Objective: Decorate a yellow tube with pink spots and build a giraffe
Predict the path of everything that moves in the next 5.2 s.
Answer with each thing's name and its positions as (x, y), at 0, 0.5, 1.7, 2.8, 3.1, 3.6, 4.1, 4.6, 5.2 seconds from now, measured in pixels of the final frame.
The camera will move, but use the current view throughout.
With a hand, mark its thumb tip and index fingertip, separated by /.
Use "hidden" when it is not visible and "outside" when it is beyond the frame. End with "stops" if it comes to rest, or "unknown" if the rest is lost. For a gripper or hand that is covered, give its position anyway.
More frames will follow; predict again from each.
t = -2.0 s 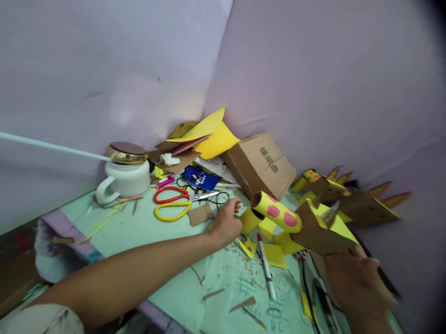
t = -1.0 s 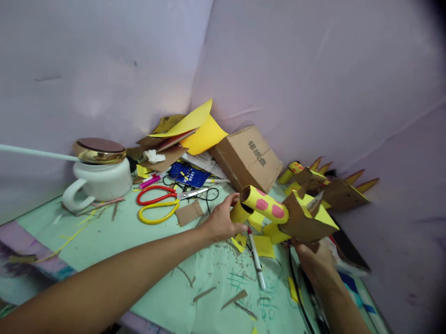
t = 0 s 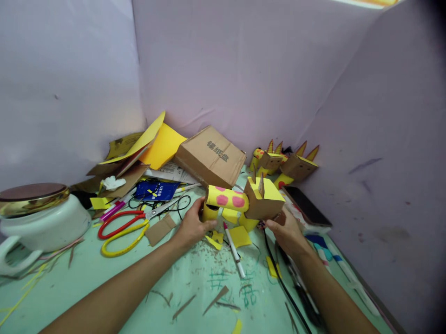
cardboard giraffe with pink-spotted yellow body: (247, 203) (241, 203) (240, 202) (248, 202) (247, 203) (272, 189) (254, 219) (239, 226) (225, 237)
short yellow cardboard tube: (210, 213) (206, 215) (206, 213) (211, 214) (211, 213) (209, 208) (203, 208) (208, 208) (225, 204)
left hand: (219, 221)/(213, 200) (220, 220)/(211, 200) (222, 221)/(211, 202) (215, 227)/(212, 202) (214, 226)/(213, 203) (212, 220)/(209, 198) (211, 207)/(199, 186) (222, 221)/(213, 190) (214, 215)/(214, 194)
right hand: (267, 221)/(264, 201) (351, 196)/(342, 188) (318, 201)/(322, 195) (292, 211)/(293, 200) (263, 220)/(261, 194) (284, 199)/(273, 191) (270, 203)/(245, 210) (257, 213)/(225, 224) (238, 222)/(215, 246)

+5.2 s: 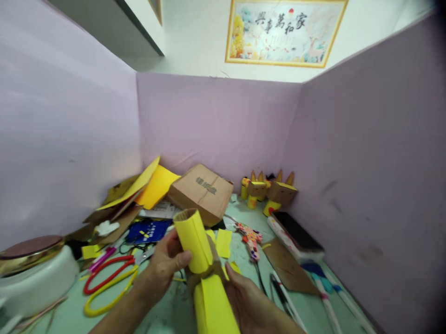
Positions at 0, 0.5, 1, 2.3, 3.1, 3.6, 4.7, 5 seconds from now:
cardboard giraffe with pink-spotted yellow body: (206, 273) (198, 269) (198, 275) (194, 264) (201, 273) stops
floral-patterned hot glue gun: (249, 237) (249, 237) (249, 237) (246, 233) (261, 224) (261, 224) (258, 239) (256, 246)
left hand: (191, 250)/(195, 229) (191, 241)/(188, 225) (191, 245)/(190, 225) (180, 238)/(180, 217) (197, 254)/(198, 230) (191, 255)/(196, 230) (202, 263)/(197, 231) (204, 263)/(195, 229)
right hand: (221, 256)/(200, 285) (319, 261)/(314, 264) (335, 300)/(336, 314) (248, 234)/(252, 238) (259, 245)/(258, 238) (255, 245)/(259, 242) (244, 261)/(246, 256) (245, 269)/(243, 260)

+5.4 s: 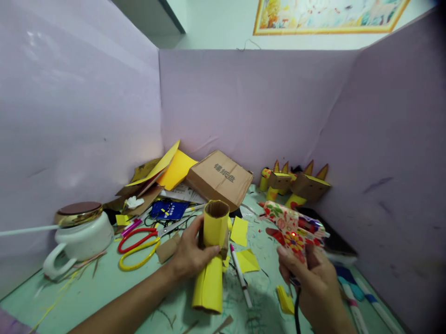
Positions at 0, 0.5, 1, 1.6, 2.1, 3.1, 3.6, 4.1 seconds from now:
cardboard giraffe with pink-spotted yellow body: (213, 255) (230, 261) (220, 264) (228, 262) (207, 242) (273, 240) (273, 221) (273, 221)
floral-patterned hot glue gun: (294, 226) (309, 223) (291, 233) (278, 244) (321, 221) (388, 227) (358, 223) (337, 222)
left hand: (219, 247)/(215, 220) (221, 283)/(224, 281) (224, 256)/(216, 228) (234, 247)/(223, 220) (211, 225)/(200, 206) (291, 228)/(278, 204) (266, 215)/(255, 192) (218, 235)/(221, 222)
right hand: (278, 247)/(288, 261) (292, 233)/(289, 236) (277, 252)/(286, 265) (269, 262)/(264, 246) (301, 237)/(307, 233) (338, 232)/(351, 241) (330, 231)/(334, 220) (315, 235)/(321, 233)

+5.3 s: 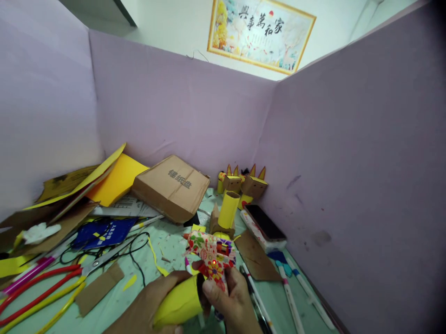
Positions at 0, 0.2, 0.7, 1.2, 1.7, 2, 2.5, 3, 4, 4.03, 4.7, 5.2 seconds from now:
short yellow cardboard tube: (181, 301) (179, 307) (166, 271) (157, 271) (158, 264) (155, 263) (156, 261) (157, 260) (172, 288) (172, 290) (178, 280) (170, 274)
floral-patterned hot glue gun: (211, 252) (212, 256) (245, 231) (227, 243) (217, 257) (211, 265) (208, 271) (217, 253) (218, 245) (218, 246) (218, 243) (229, 255)
left hand: (183, 331)/(192, 277) outside/(197, 280) (176, 295)/(181, 260) (171, 287)/(175, 260) (172, 277)/(176, 258) (171, 271)/(177, 254) (172, 269)/(174, 251) (170, 271)/(170, 247) (190, 318)/(190, 268) (191, 322)/(191, 270) (193, 301)/(190, 272) (183, 289)/(188, 266)
right hand: (208, 284)/(197, 268) (206, 288)/(197, 279) (232, 255)/(233, 259) (218, 270)/(230, 282) (210, 286)/(212, 283) (207, 291)/(204, 280) (203, 292)/(197, 271) (206, 281)/(204, 279) (215, 264)/(207, 252) (214, 265)/(207, 253) (213, 265)/(209, 251) (226, 277)/(220, 260)

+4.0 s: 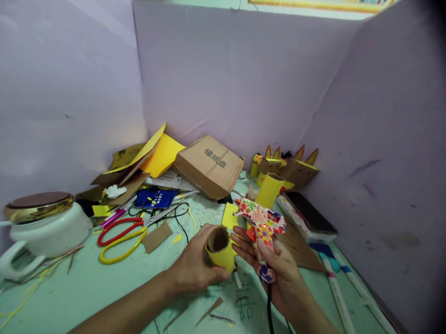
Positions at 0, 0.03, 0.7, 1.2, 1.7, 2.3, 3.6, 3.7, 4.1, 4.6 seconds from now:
short yellow cardboard tube: (220, 250) (220, 251) (224, 244) (217, 238) (214, 233) (215, 235) (215, 235) (215, 235) (213, 233) (216, 238)
floral-patterned hot glue gun: (261, 223) (261, 223) (261, 221) (273, 233) (259, 252) (256, 252) (256, 253) (256, 253) (261, 251) (266, 243)
left hand: (233, 277)/(230, 237) (234, 280)/(231, 239) (233, 265)/(229, 241) (223, 253)/(227, 236) (223, 242)/(225, 231) stops
right hand: (259, 239)/(248, 227) (258, 240)/(247, 227) (256, 239)/(249, 227) (270, 252)/(261, 237) (260, 273)/(249, 251) (256, 272)/(246, 264) (254, 270)/(244, 262) (253, 271)/(243, 261) (259, 269)/(254, 265) (261, 257)/(259, 263)

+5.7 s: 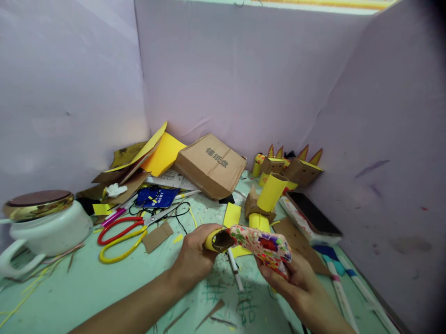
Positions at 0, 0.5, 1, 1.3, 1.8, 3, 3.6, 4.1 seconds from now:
floral-patterned hot glue gun: (263, 247) (264, 247) (264, 247) (261, 248) (266, 245) (268, 243) (274, 237) (318, 210)
left hand: (223, 243)/(228, 234) (224, 245)/(226, 230) (222, 244)/(227, 231) (218, 246)/(226, 232) (216, 246)/(226, 230) (213, 243)/(224, 229) (218, 241)/(219, 225) (220, 243)/(217, 231)
right hand: (259, 262)/(257, 267) (259, 263)/(262, 274) (259, 261)/(265, 275) (257, 263)/(265, 280) (261, 261)/(263, 272) (262, 258)/(263, 267) (272, 253)/(266, 249) (310, 211)/(317, 218)

